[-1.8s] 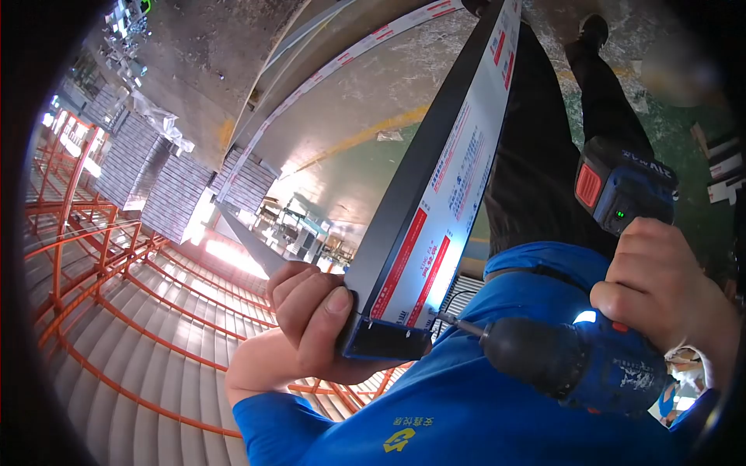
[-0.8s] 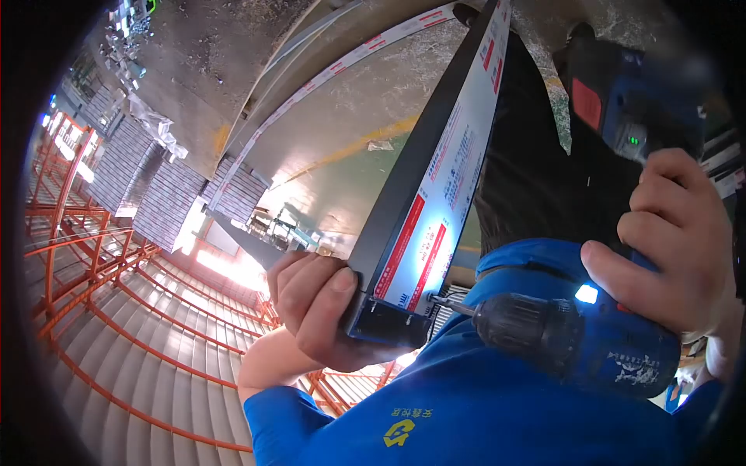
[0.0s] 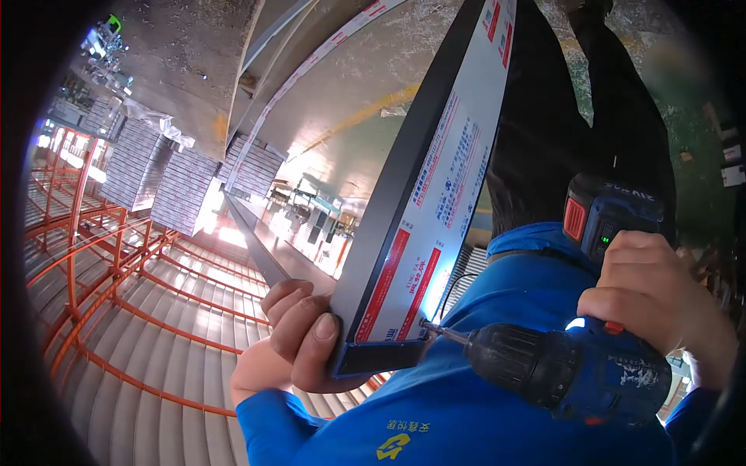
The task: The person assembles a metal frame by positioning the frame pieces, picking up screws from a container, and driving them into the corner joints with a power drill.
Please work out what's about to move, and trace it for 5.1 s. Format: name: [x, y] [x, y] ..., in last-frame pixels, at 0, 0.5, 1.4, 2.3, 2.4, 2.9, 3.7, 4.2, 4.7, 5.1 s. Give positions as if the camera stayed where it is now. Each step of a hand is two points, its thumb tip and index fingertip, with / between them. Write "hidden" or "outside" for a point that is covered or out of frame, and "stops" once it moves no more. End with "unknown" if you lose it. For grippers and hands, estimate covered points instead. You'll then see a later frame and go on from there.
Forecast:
blue cordless drill: [600, 355] [608, 354] [604, 356] [596, 357] [597, 358] [604, 362] [620, 372] [583, 418] outside outside
rectangular metal frame with printed film: [414, 227] [414, 225] [412, 210] [420, 210] [420, 209] [422, 208] [465, 187] [369, 185] [346, 145] [407, 158]
left hand: [394, 340]/[321, 330] [393, 327]/[323, 317] [337, 362]/[370, 277] [337, 351]/[382, 261] [336, 349]/[381, 262] [342, 355]/[376, 269] [375, 361]/[358, 300] [328, 376]/[297, 358] [306, 351]/[282, 320] [190, 87]/[193, 84]
right hand: [585, 321]/[582, 304] [591, 322]/[566, 297] [596, 382]/[574, 307] [583, 345]/[554, 314] [583, 340]/[553, 313] [589, 344]/[559, 318] [590, 386]/[612, 311] [549, 408]/[607, 370] [469, 435]/[513, 456] [452, 437]/[494, 454]

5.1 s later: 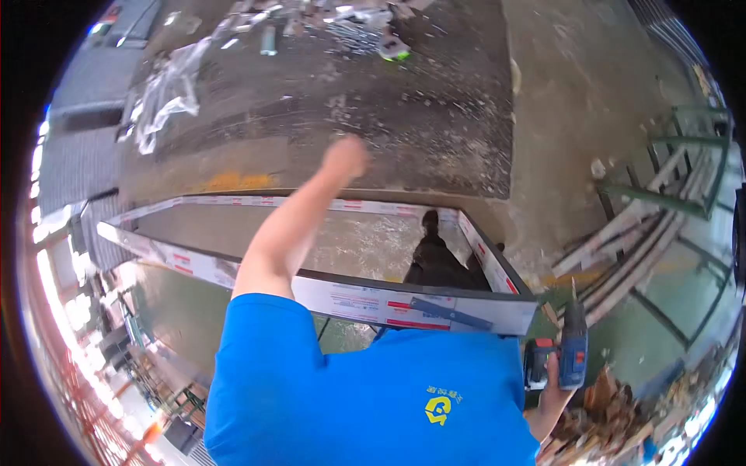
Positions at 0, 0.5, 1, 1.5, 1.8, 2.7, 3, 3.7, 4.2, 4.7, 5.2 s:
blue cordless drill: [568, 353] [566, 358] [577, 369] [596, 351] [584, 308] [548, 273] [551, 274] [546, 270] [591, 301] [596, 340] [601, 339]
rectangular metal frame with printed film: [402, 306] [402, 306] [402, 306] [402, 306] [392, 297] [425, 309] [433, 308] [444, 314] [456, 320] [479, 325] [479, 325]
small silver screw: hidden hidden [536, 281] [553, 310] hidden hidden hidden hidden hidden hidden hidden
left hand: [369, 161]/[360, 158] [335, 148]/[334, 151] [533, 282]/[533, 282] [553, 305]/[549, 303] [496, 292]/[484, 288] [490, 282]/[478, 283] [494, 280]/[480, 281] [495, 277]/[481, 278] [504, 285]/[496, 282] [569, 294]/[563, 288] [582, 283]/[571, 285]
right hand: [550, 356]/[563, 344] [548, 363]/[557, 357] [575, 374]/[571, 342] [590, 365]/[592, 330] [576, 326]/[601, 281] [550, 281]/[534, 271] [554, 274]/[541, 264] [545, 282]/[530, 277] [574, 318]/[581, 299] [588, 336]/[587, 323] [586, 332]/[589, 313]

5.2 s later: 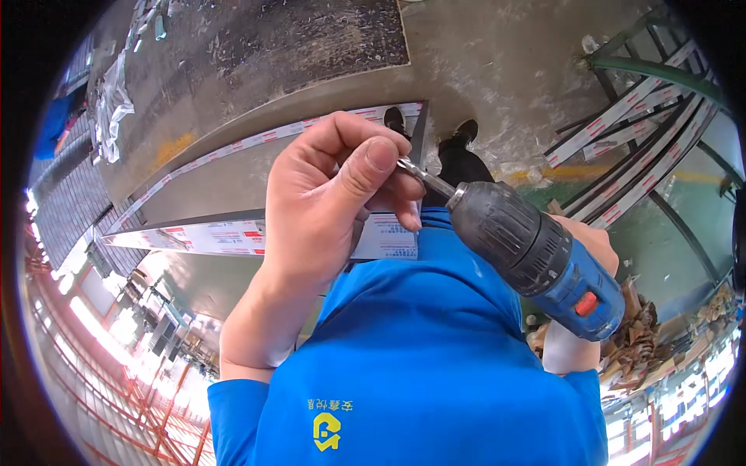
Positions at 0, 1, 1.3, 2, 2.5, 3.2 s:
blue cordless drill: [554, 268] [534, 226] [524, 226] [521, 224] [525, 214] [521, 208]
rectangular metal frame with printed film: [326, 236] [401, 209] [398, 212] stops
small silver screw: [402, 162] [447, 198] [439, 202] [427, 206] [423, 203] [418, 206]
left hand: [379, 136]/[396, 149] [404, 236]/[394, 187] [409, 232]/[392, 186] [406, 237]/[385, 194] [410, 233]/[383, 191] [409, 232]/[386, 189]
right hand: [521, 251]/[520, 212] [539, 256]/[527, 204] [532, 254]/[513, 204] [522, 243]/[494, 197] [517, 220]/[493, 190] [513, 208]/[485, 193]

